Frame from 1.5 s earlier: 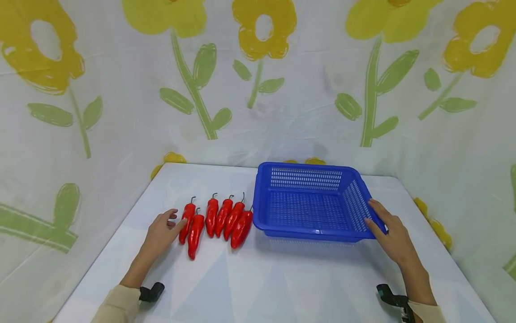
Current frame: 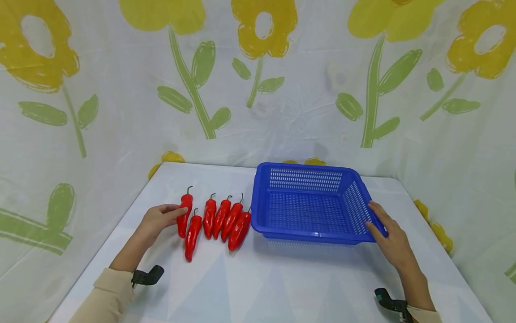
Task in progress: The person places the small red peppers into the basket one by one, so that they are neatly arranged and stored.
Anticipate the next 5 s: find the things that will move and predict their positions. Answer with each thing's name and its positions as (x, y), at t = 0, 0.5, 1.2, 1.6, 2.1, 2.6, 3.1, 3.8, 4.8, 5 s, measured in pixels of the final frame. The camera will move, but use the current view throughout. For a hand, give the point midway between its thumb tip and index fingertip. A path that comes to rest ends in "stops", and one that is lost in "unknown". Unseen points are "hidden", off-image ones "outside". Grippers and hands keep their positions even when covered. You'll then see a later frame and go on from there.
small red pepper: (184, 214) (201, 206) (229, 193) (245, 191) (262, 189) (280, 185) (300, 186) (325, 194) (339, 204) (341, 207)
left hand: (180, 210) (196, 200) (223, 190) (239, 187) (258, 183) (276, 179) (296, 181) (322, 189) (336, 199) (338, 202)

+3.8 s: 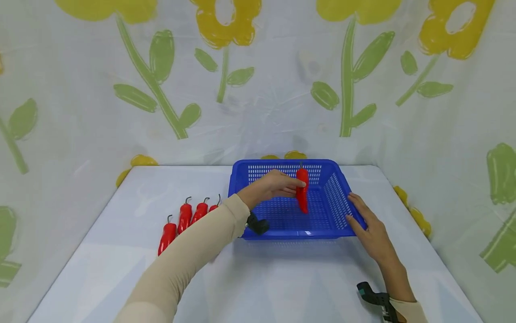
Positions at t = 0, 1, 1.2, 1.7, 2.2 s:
small red pepper: (302, 190) (318, 199) (321, 202) (322, 205) (323, 208)
left hand: (300, 185) (315, 193) (318, 196) (316, 193) (313, 179)

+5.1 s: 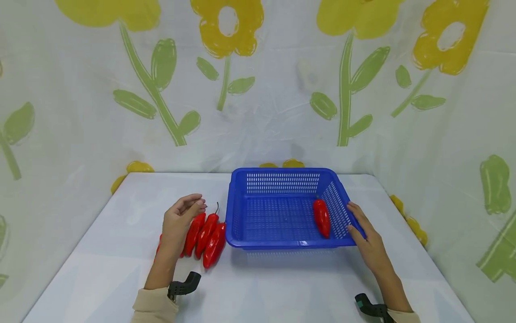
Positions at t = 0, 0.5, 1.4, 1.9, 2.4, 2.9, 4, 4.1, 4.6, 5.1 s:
small red pepper: (159, 246) (159, 246) (159, 246) (159, 246) (159, 246) (158, 257) (167, 245) (170, 244) (185, 231) (198, 215)
left hand: (199, 200) (183, 211) (162, 226) (153, 231) (153, 240) (159, 252) (168, 239) (171, 237) (183, 227) (195, 210)

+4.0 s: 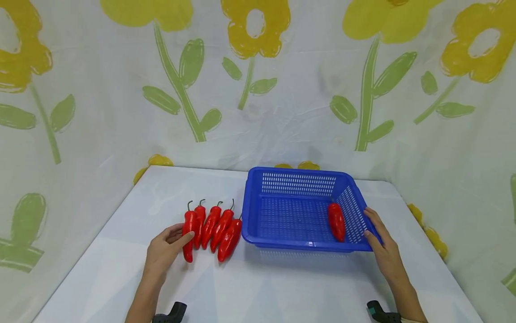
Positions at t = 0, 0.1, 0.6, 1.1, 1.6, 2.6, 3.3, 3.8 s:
small red pepper: (189, 235) (192, 234) (206, 223) (220, 208) (241, 197) (274, 185) (298, 187) (311, 200)
left hand: (186, 230) (189, 228) (200, 220) (213, 205) (235, 195) (268, 180) (292, 185) (307, 200)

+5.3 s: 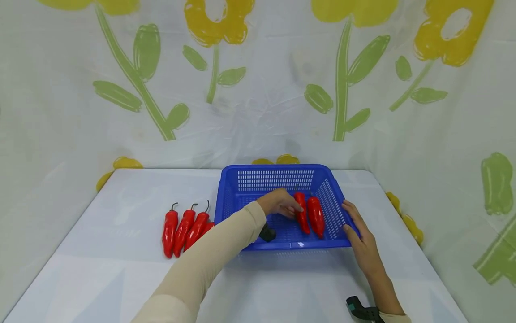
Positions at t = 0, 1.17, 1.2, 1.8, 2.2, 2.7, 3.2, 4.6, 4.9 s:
small red pepper: (169, 232) (169, 232) (169, 232) (169, 232) (169, 232) (169, 232) (169, 232) (169, 232) (152, 245)
left hand: (295, 206) (293, 202) (293, 202) (280, 191) (261, 188) (238, 184) (207, 190) (162, 222) (163, 229)

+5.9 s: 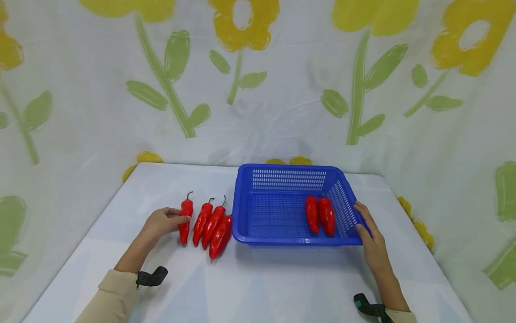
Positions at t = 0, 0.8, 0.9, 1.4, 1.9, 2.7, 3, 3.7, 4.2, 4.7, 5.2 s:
small red pepper: (185, 221) (195, 211) (197, 209) (216, 200) (244, 192) (269, 192) (277, 195) (286, 202) (296, 212) (301, 213) (301, 212)
left hand: (180, 218) (192, 209) (194, 207) (212, 197) (241, 188) (267, 187) (276, 190) (285, 198) (297, 210) (300, 209) (297, 202)

